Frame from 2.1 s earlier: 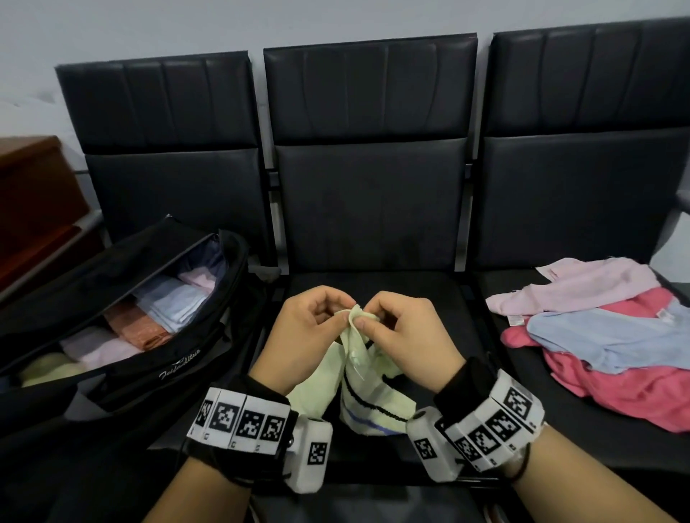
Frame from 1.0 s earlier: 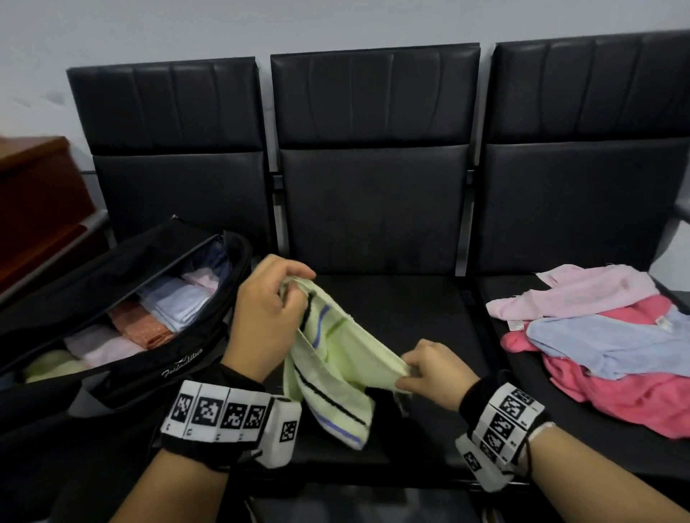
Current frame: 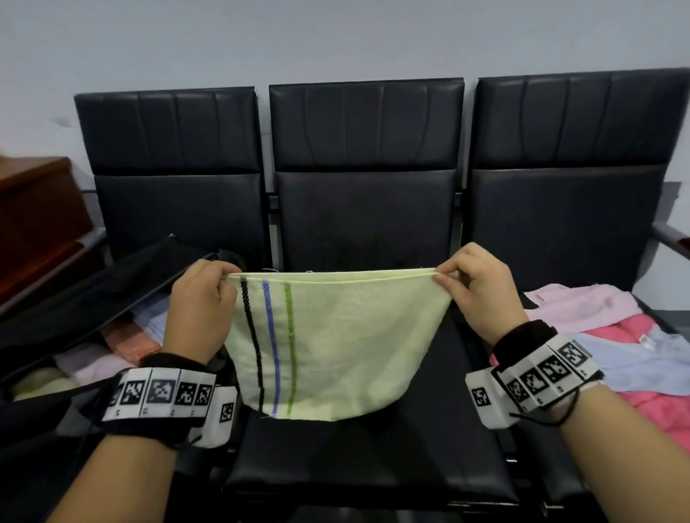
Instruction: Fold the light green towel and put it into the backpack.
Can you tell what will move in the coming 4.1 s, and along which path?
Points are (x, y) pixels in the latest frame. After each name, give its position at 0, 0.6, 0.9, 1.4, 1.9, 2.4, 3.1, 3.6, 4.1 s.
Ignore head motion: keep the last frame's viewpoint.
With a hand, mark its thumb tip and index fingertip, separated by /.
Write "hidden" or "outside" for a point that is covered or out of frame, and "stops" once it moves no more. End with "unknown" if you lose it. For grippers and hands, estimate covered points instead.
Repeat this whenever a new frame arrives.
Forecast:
light green striped towel: (334, 342) (337, 337) (337, 342) (342, 338) (339, 316) (355, 400) (359, 387) (359, 391) (376, 410)
left hand: (221, 281)/(235, 274) (213, 278)/(229, 274) (202, 289)/(225, 284) (230, 262)/(250, 256) (237, 320)/(256, 312) (251, 401)/(269, 399) (284, 345)/(292, 339) (282, 387)/(291, 381) (303, 408)/(315, 405)
right hand: (437, 278)/(438, 280) (443, 274)/(436, 272) (458, 271)/(455, 276) (441, 243)/(437, 245) (443, 321)/(443, 323) (439, 387)/(441, 389) (425, 343)/(420, 341) (424, 389)/(429, 390) (433, 386)/(428, 378)

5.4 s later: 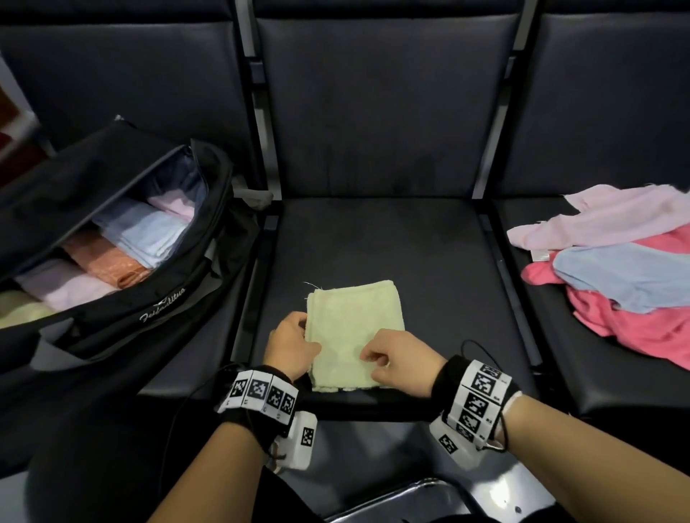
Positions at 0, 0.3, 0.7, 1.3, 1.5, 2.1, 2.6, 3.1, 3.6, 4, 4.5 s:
light green striped towel: (354, 329) (356, 323) (354, 318) (359, 319) (367, 333) (365, 328) (366, 335) (386, 326) (338, 293) (255, 277) (143, 253)
left hand: (314, 346)/(316, 324) (350, 355)/(357, 346) (348, 359)/(355, 343) (331, 352)/(335, 347) (333, 345)/(331, 340) (325, 313)/(324, 320) (327, 322)/(318, 320) (398, 353)/(400, 295) (340, 270)/(331, 244) (238, 260)/(238, 245) (116, 245)/(142, 245)
right hand: (376, 369)/(362, 358) (389, 379)/(367, 363) (386, 351)/(368, 335) (399, 340)/(391, 331) (401, 332)/(400, 321) (390, 309)/(398, 279) (387, 317)/(397, 314) (381, 332)/(383, 306) (360, 318)/(354, 265) (278, 290)/(269, 262) (136, 227)/(134, 216)

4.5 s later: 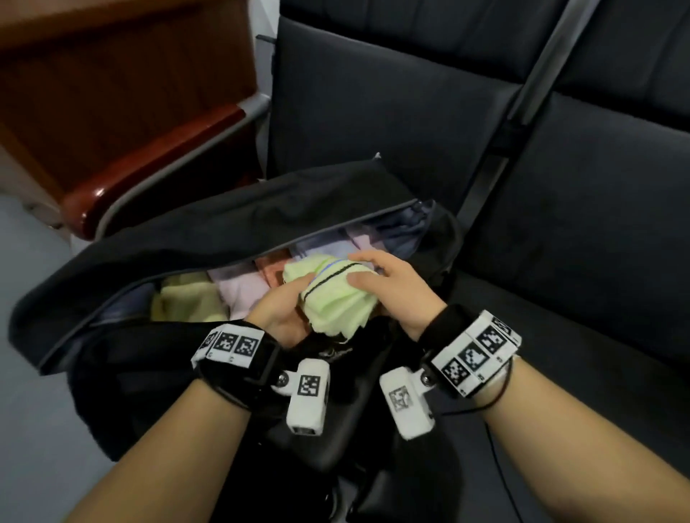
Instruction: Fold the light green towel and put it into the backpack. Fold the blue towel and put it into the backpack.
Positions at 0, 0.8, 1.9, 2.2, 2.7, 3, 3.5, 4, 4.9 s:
light green striped towel: (331, 293) (288, 275) (281, 271) stops
light blue towel: outside outside outside outside outside outside outside outside (670, 456)
left hand: (314, 276)/(331, 282) (269, 263)/(267, 261) (398, 289)/(407, 279) outside outside outside outside outside outside
right hand: (349, 277)/(348, 259) (310, 276)/(298, 255) (479, 327)/(455, 306) outside outside outside outside outside outside

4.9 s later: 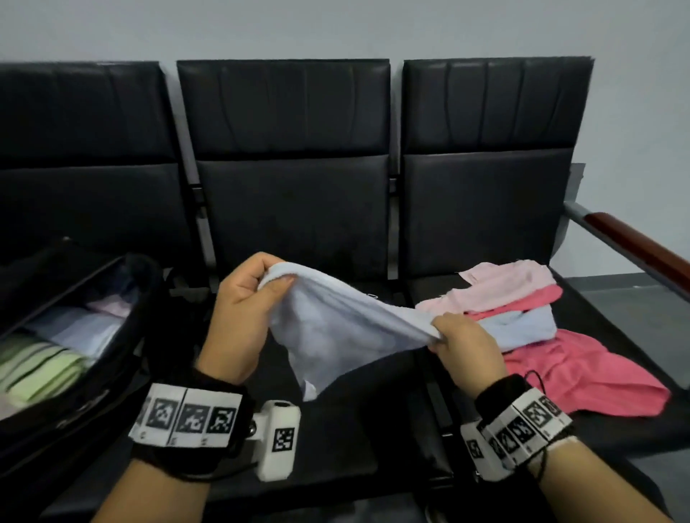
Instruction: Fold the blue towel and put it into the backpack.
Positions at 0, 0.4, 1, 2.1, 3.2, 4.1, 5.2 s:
light blue towel: (361, 329) (306, 380) (299, 409) (270, 377) (297, 407) (293, 416) (280, 405)
left hand: (287, 274)/(293, 282) (162, 314)/(167, 325) (243, 367)/(272, 358) (182, 319)/(186, 325) (211, 343)/(217, 346) (282, 361)/(281, 353) (228, 348)/(245, 336)
right hand: (442, 344)/(440, 343) (407, 320)/(394, 317) (297, 365)/(298, 369) (375, 368)/(369, 371) (363, 334)/(352, 318) (273, 370)/(277, 367) (311, 412)/(331, 406)

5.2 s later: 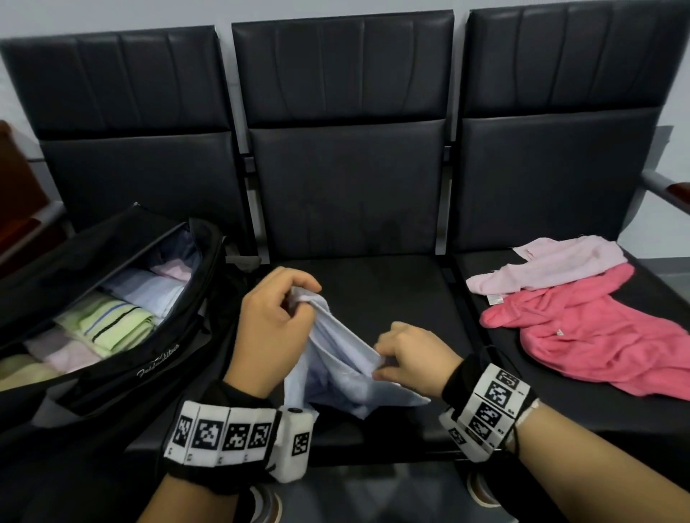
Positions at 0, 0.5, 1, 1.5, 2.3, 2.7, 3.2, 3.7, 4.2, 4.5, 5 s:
light blue towel: (340, 367) (306, 353) (307, 328) (324, 306) (330, 243) (347, 347) (352, 350) (353, 345) (353, 349) (375, 372) (360, 374)
left hand: (300, 305)/(318, 293) (191, 264)/(204, 253) (156, 260)/(166, 251) (164, 255)/(175, 242) (183, 239)/(189, 223) (236, 355)/(244, 353) (248, 330)/(257, 320) (266, 308)/(273, 302) (274, 354)/(275, 344) (286, 386)/(289, 377) (287, 372)/(299, 364)
right hand: (372, 374)/(392, 369) (413, 357)/(417, 347) (432, 263)/(434, 260) (476, 223)/(474, 221) (472, 201)/(468, 198) (454, 327)/(454, 331) (444, 308)/(442, 311) (429, 300)/(429, 303) (424, 343)/(435, 346) (453, 350)/(459, 354) (413, 347)/(406, 333)

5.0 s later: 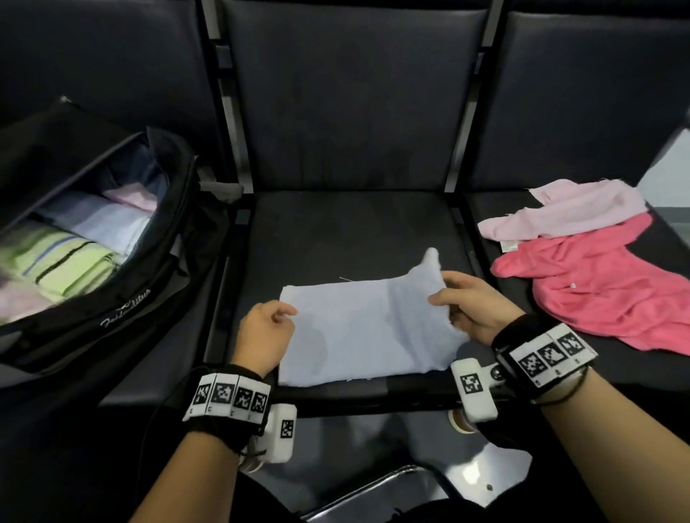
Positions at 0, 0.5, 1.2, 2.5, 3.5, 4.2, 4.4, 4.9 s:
light blue towel: (367, 327) (324, 331) (331, 328) (332, 314) (338, 319) (344, 330) (346, 336) (336, 336)
left hand: (283, 322)/(297, 314) (301, 311)/(306, 309) (280, 339)/(285, 307) (300, 354)/(311, 347) (296, 306)/(293, 304) (300, 316)/(295, 317) (317, 329)/(307, 303) (350, 334)/(340, 316)
right hand: (429, 300)/(421, 284) (329, 312)/(328, 291) (359, 365)/(341, 355) (379, 333)/(369, 332) (372, 299)/(376, 274) (369, 313)/(376, 307) (369, 319)/(376, 309) (334, 308)/(321, 267)

